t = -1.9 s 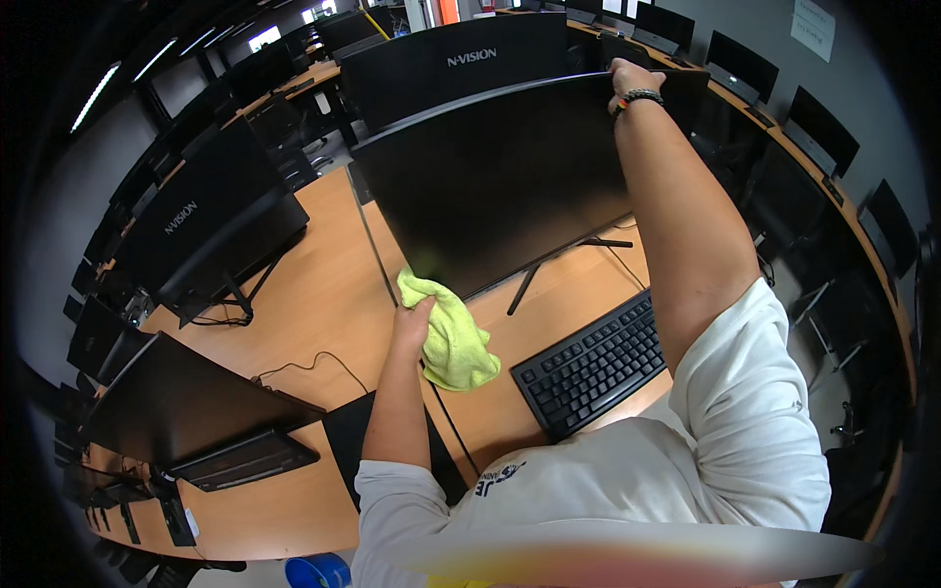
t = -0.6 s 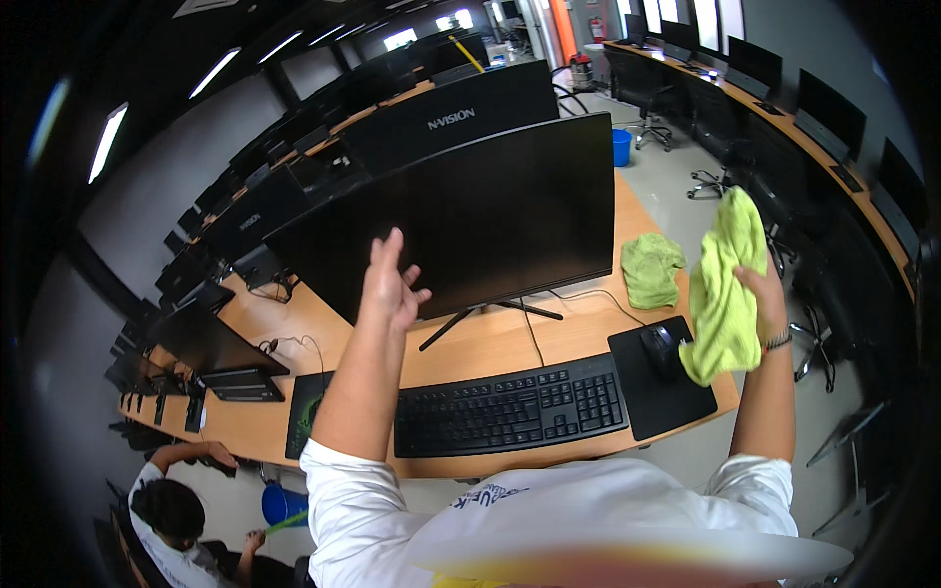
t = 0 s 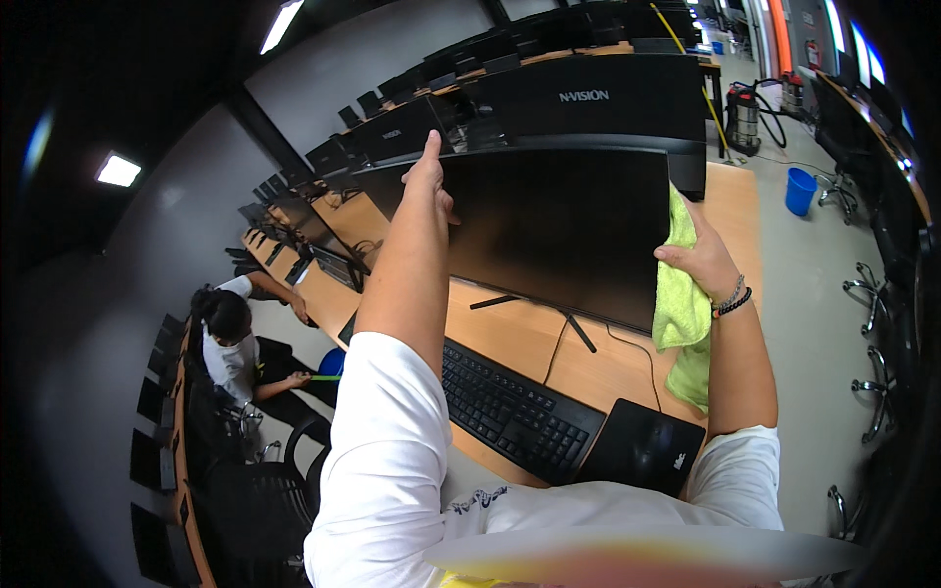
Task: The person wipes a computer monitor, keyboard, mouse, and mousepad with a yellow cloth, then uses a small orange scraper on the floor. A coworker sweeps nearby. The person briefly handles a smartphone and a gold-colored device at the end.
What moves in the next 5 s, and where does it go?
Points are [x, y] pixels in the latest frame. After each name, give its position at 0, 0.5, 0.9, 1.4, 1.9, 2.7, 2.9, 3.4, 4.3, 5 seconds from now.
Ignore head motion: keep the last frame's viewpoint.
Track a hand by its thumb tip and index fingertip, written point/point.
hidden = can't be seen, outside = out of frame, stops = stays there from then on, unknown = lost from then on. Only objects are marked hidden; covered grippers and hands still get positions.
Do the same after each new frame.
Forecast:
yellow microfiber cloth: [679, 276] [647, 290] [609, 262] [385, 356] [528, 459] [490, 348] [635, 394] [524, 298] [676, 353] [638, 337]
black N-Vision curved monitor: [537, 232] [508, 274] [479, 383] [481, 394] [468, 367] [492, 403] [485, 374] [486, 378] [470, 390] hidden
left hand: [438, 134]/[418, 182] [402, 199]/[410, 200] [353, 327]/[367, 296] [315, 346]/[343, 323] [357, 348]/[368, 322] [363, 344]/[373, 327] [362, 337]/[369, 310] [361, 337]/[372, 311] [347, 344]/[363, 321] unknown
right hand: [657, 255]/[667, 189] [636, 321]/[636, 267] [613, 254]/[597, 211] [338, 371]/[344, 365] [598, 505]/[535, 496] [461, 346]/[465, 335] [625, 399]/[610, 373] [495, 286]/[495, 263] [668, 339]/[656, 322] [627, 327]/[602, 323]

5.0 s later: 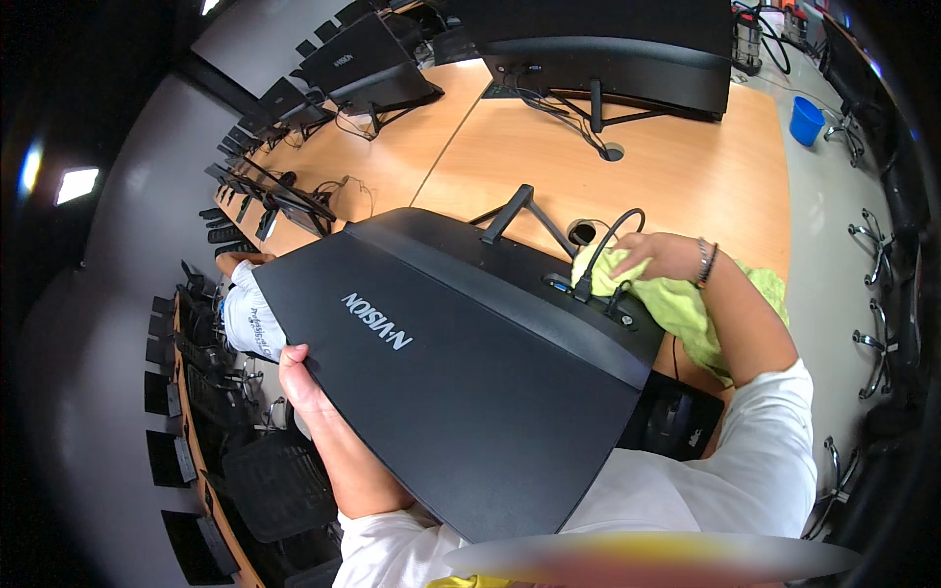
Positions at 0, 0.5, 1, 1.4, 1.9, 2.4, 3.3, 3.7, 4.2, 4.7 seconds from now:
yellow microfiber cloth: [654, 294] [655, 328] [587, 199] [617, 201] [603, 206] [583, 214] [587, 223] [556, 140] [613, 157] [681, 345]
black N-Vision curved monitor: hidden hidden [458, 351] [455, 343] [448, 341] [446, 340] [448, 341] [456, 339] [457, 342] [479, 237]
right hand: [642, 281]/[611, 275] [663, 318]/[637, 289] [595, 197]/[567, 185] [571, 211]/[574, 207] [564, 197]/[567, 188] [547, 205]/[551, 196] [571, 198]/[565, 196] [550, 113]/[516, 101] [605, 127]/[589, 118] [702, 345]/[699, 297]

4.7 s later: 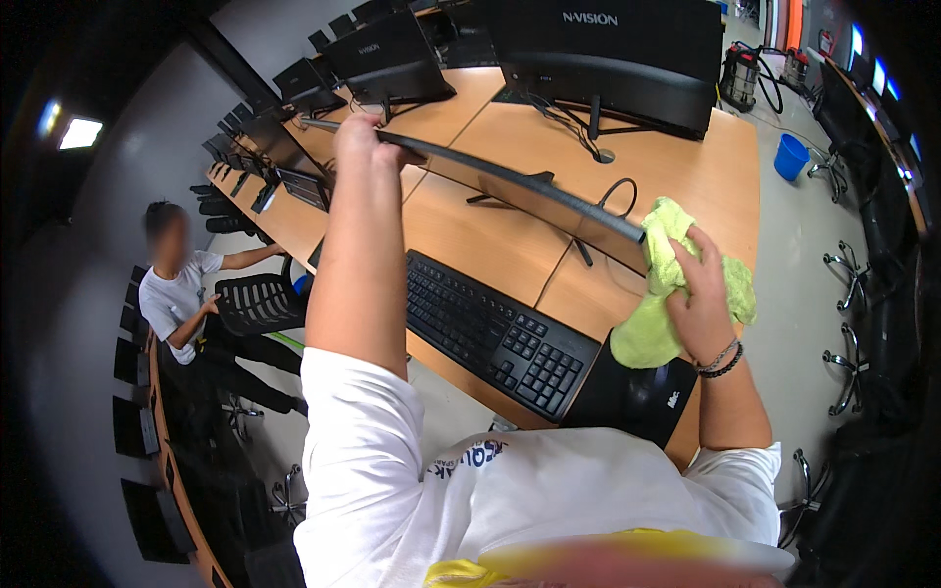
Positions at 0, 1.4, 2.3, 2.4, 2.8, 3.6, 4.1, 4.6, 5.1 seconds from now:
yellow microfiber cloth: [660, 282] [728, 317] [639, 333] [557, 291] [460, 234] [561, 258] [556, 292] [680, 379] [577, 290]
black N-Vision curved monitor: [500, 188] [542, 133] [558, 137] stops
left hand: [379, 114]/[380, 109] [370, 99]/[399, 100] [382, 156]/[395, 154] [387, 199]/[396, 193] [362, 287]/[360, 272] [364, 292]/[365, 277] [366, 282]/[366, 265] [383, 289]/[386, 289] [369, 343]/[361, 339]
right hand: [677, 286]/[673, 241] [734, 243]/[745, 224] [612, 297]/[623, 261] [520, 275]/[514, 238] [425, 245]/[429, 222] [521, 237]/[537, 216] [518, 269]/[525, 258] [663, 368]/[661, 335] [565, 299]/[553, 276]

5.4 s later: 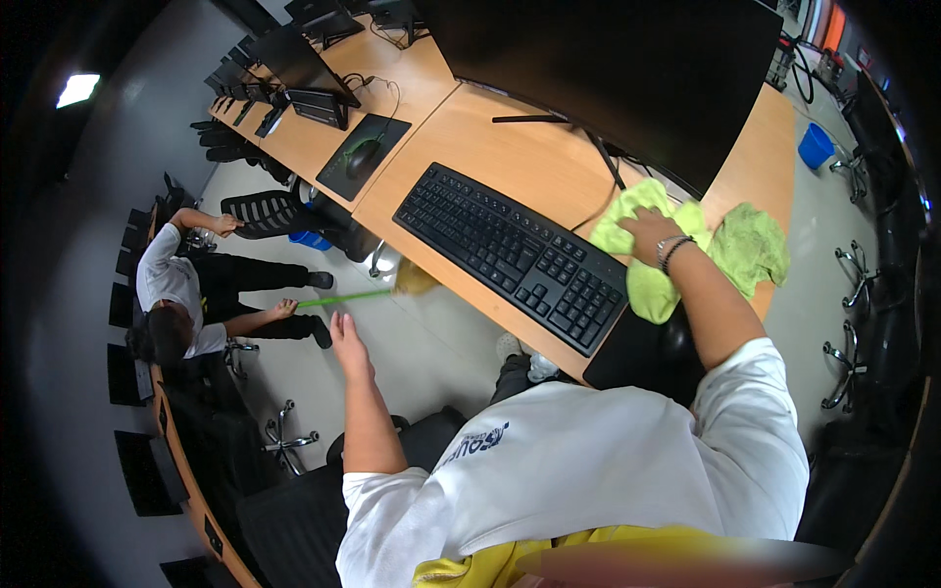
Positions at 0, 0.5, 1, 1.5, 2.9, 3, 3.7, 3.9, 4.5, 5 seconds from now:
yellow microfiber cloth: [650, 244] [702, 272] [706, 288] [706, 288] [720, 270] [744, 287] [741, 429] [759, 357] [793, 62] [711, 226]
black N-Vision curved monitor: [603, 73] [603, 73] [603, 73] [598, 48] [584, 52] stops
left hand: [348, 317]/[339, 313] [383, 217]/[378, 209] [416, 72]/[424, 77] [438, 49]/[460, 56] [461, 173]/[448, 143] [516, 206]/[509, 156] [783, 399]/[780, 404] [779, 299]/[791, 330] [523, 209]/[521, 189] [423, 219]/[424, 204]
right hand: [635, 247]/[621, 224] [694, 262]/[680, 245] [785, 206]/[779, 206] [758, 194]/[753, 195] [762, 263]/[772, 263] [793, 278]/[800, 287] [823, 422]/[821, 389] [790, 399]/[815, 369] [812, 98]/[830, 67] [728, 246]/[723, 222]

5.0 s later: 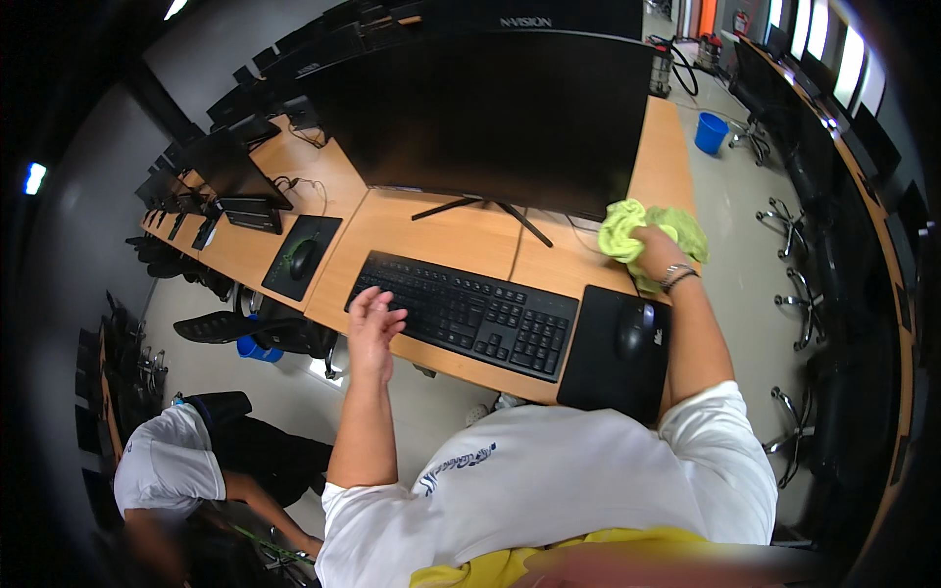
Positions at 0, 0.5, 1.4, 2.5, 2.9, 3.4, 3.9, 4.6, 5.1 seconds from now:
yellow microfiber cloth: [628, 238] [498, 273] [346, 121] [506, 276] [542, 283] [707, 183] [449, 90] [544, 130] [557, 168]
left hand: [379, 301]/[375, 288] [449, 223]/[477, 213] [331, 111]/[334, 100] [489, 263]/[491, 219] [460, 233]/[456, 200] [306, 110]/[324, 95] [287, 113]/[341, 79] [286, 108]/[334, 82] [304, 129]/[355, 111]
right hand: [648, 249]/[637, 231] [513, 262]/[505, 225] [440, 238]/[458, 205] [478, 243]/[480, 221] [538, 262]/[546, 247] [727, 146]/[775, 154] [411, 88]/[422, 55] [512, 149]/[510, 109] [516, 155]/[544, 139]

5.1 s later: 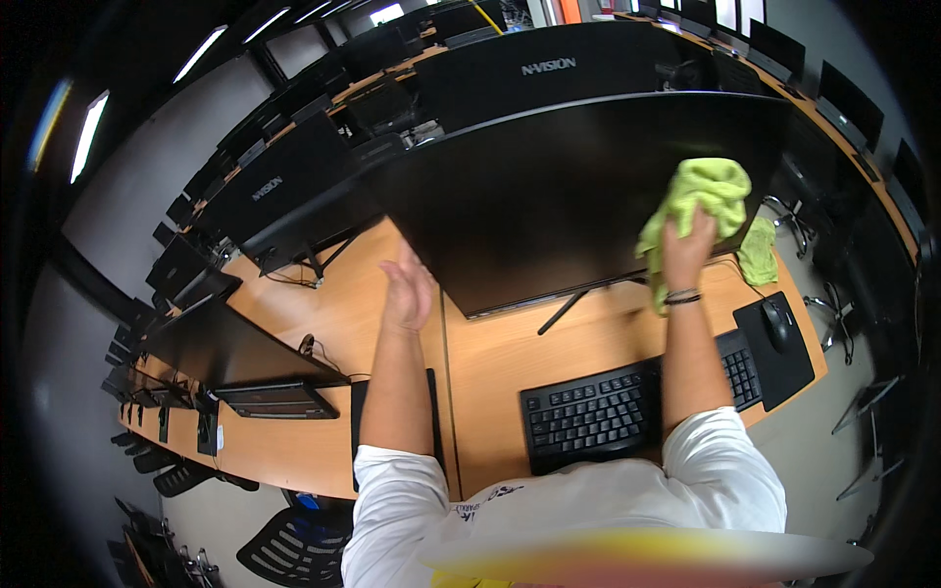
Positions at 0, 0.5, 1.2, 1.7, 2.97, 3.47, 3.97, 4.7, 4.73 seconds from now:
yellow microfiber cloth: [691, 220] [481, 286] [724, 259] [472, 307] [815, 418] [811, 376] [762, 323] [639, 353] [654, 347]
left hand: [373, 264]/[414, 219] [365, 277]/[426, 241] [380, 281]/[422, 247] [378, 273]/[422, 241] [389, 318]/[388, 298] [457, 356]/[419, 349] [455, 418]/[438, 409] [494, 410]/[519, 410] [494, 410]/[520, 411]
right hand: [667, 221]/[689, 196] [467, 320]/[444, 290] [704, 250]/[723, 242] [451, 329]/[448, 305] [827, 436]/[834, 399] [839, 384]/[829, 348] [779, 333]/[771, 300] [648, 365]/[629, 356] [672, 356]/[657, 346]

